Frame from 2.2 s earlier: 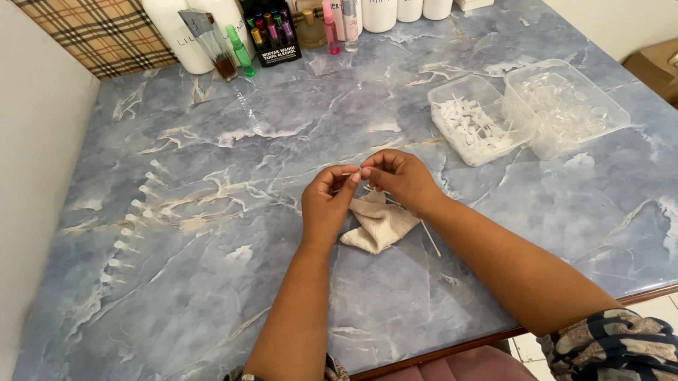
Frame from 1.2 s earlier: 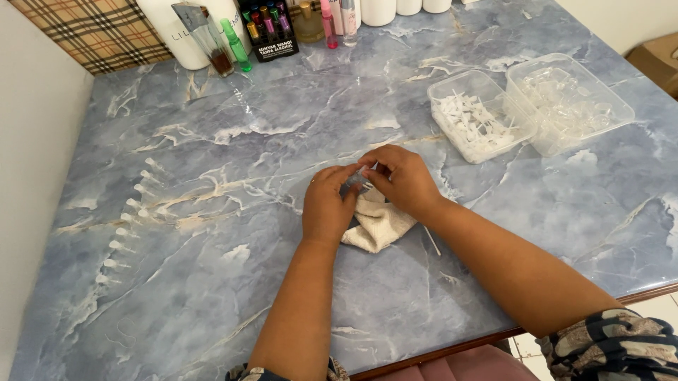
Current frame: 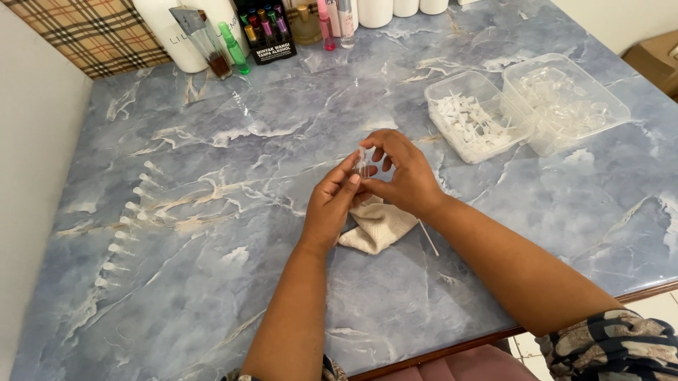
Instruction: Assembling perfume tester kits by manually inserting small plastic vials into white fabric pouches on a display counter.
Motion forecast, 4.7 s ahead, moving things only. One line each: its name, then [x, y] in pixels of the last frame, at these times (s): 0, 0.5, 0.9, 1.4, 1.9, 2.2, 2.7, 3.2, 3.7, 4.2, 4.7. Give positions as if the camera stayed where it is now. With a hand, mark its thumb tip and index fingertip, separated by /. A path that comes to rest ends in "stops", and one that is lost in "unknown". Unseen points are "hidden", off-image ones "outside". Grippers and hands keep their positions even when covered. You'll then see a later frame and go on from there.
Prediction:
small clear vial with white cap: [362, 162] [351, 154] [353, 152] [362, 152] [364, 152] [365, 155] [363, 154] [364, 154] [363, 160] [366, 150] [362, 160]
left hand: [356, 175]/[357, 150] [358, 173]/[340, 156] [352, 170]/[328, 148] [345, 167]/[346, 147] [349, 168]/[363, 160] [366, 175]/[359, 162] [356, 170]/[363, 162] [353, 170]/[355, 162] [367, 177]/[351, 159] [349, 168]/[359, 162] [367, 177]/[353, 163]
right hand: [363, 180]/[362, 145] [359, 174]/[360, 137] [356, 177]/[360, 136] [363, 166]/[365, 130] [358, 168]/[366, 126] [360, 170]/[363, 133] [358, 170]/[366, 128] [360, 170]/[363, 132] [364, 171]/[363, 139] [362, 171]/[374, 128] [361, 179]/[365, 143]

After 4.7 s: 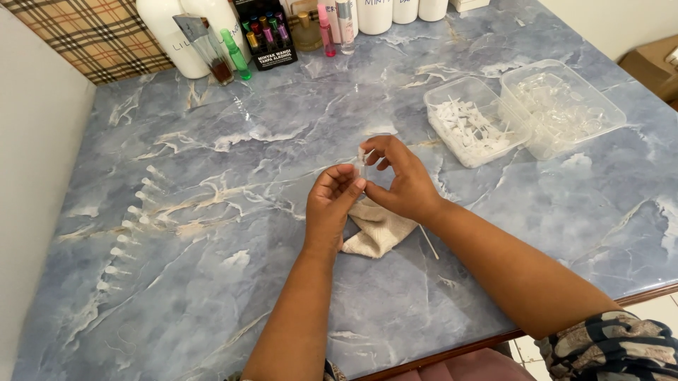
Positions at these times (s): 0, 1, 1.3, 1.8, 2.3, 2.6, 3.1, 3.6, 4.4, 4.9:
small clear vial with white cap: [361, 164] [357, 164] [358, 163] [260, 174] [184, 222] [186, 221] [179, 223] stops
left hand: [366, 180]/[352, 166] [360, 176]/[352, 164] [357, 176]/[350, 162] [264, 189]/[258, 172] [187, 244]/[182, 223] [196, 247]/[189, 226] [190, 248]/[183, 231] [188, 249]/[180, 233] [190, 250]/[179, 235] [264, 203]/[261, 183]
right hand: [360, 183]/[364, 147] [360, 177]/[357, 146] [361, 177]/[360, 142] [275, 182]/[264, 144] [206, 225]/[197, 210] [209, 224]/[201, 212] [206, 227]/[199, 213] [201, 229]/[193, 214] [208, 225]/[193, 206] [268, 185]/[254, 173]

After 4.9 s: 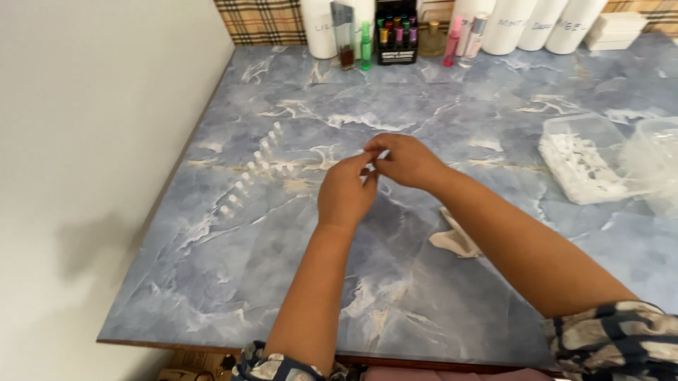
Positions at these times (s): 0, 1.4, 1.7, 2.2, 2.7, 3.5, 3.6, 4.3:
white vial cap with thin stem: hidden hidden hidden hidden hidden outside outside [631, 128]
left hand: [376, 174]/[377, 156] [450, 206]/[451, 182] [451, 206]/[453, 181] [455, 186]/[452, 163] outside [675, 144]/outside outside [644, 140]/[653, 116]
right hand: [378, 160]/[366, 147] [451, 198]/[452, 185] [451, 199]/[452, 185] [483, 172]/[484, 155] outside outside outside [658, 140]/[666, 121]

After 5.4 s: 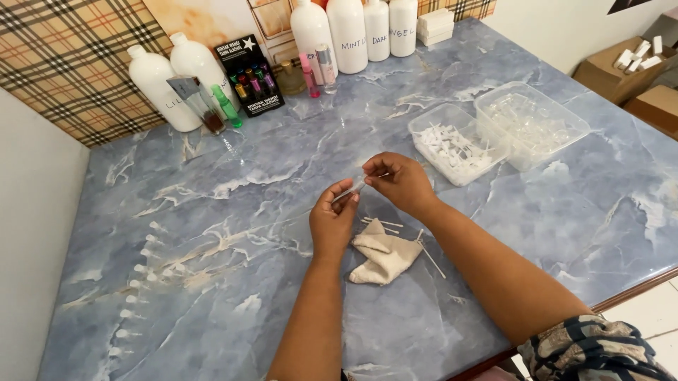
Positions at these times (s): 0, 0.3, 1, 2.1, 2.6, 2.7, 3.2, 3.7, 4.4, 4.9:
white vial cap with thin stem: [345, 194] [347, 191] [359, 185] [342, 191] [349, 186] stops
left hand: [356, 199]/[348, 182] [355, 193]/[348, 177] [351, 189]/[349, 175] [355, 194]/[338, 172] [352, 191]/[348, 176] [352, 191]/[348, 176] [349, 194]/[345, 177] [350, 193]/[339, 176] [352, 189]/[352, 177] [353, 193]/[349, 172]
right hand: [368, 180]/[367, 167] [364, 181]/[364, 167] [362, 190]/[350, 169] [366, 180]/[363, 167] stops

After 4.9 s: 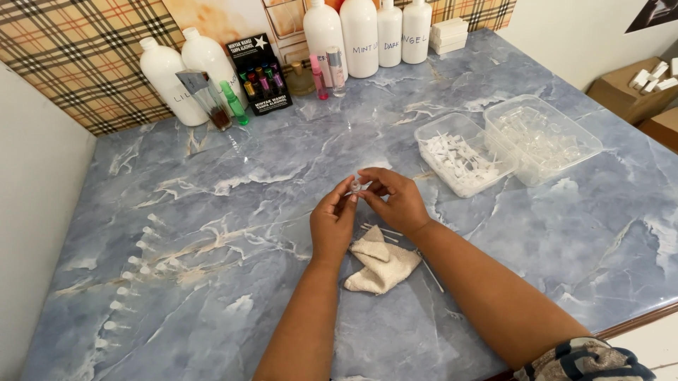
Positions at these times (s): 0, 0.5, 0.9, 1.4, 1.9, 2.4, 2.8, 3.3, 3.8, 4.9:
small clear vial: [357, 184] [355, 190] [355, 190] [358, 186] [354, 188] [344, 186] [343, 185] [343, 186] [347, 185] [351, 184]
cream fabric cloth: [381, 264] [381, 264] [381, 264] [381, 264] [381, 264] [381, 265] [382, 267] [384, 205] [394, 210] [375, 221]
right hand: [360, 192]/[360, 173] [360, 194]/[359, 179] [364, 192]/[361, 181] [364, 185]/[364, 174] [361, 188]/[360, 179] [374, 243]/[375, 242] [372, 250]/[376, 247] [396, 160]/[368, 167] [378, 171]/[372, 172] [360, 180]/[361, 184]

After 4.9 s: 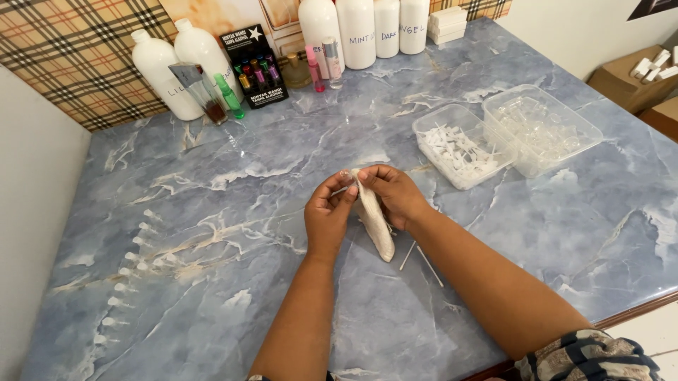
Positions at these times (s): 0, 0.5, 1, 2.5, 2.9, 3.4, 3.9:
cream fabric cloth: [373, 215] [369, 214] [363, 209] [364, 204] [358, 210] stops
right hand: [358, 174]/[359, 178] [348, 177]/[342, 169] [356, 176]/[351, 164] [361, 170]/[356, 160] [352, 177]/[348, 167] [354, 175]/[349, 168] [353, 178]/[341, 168]

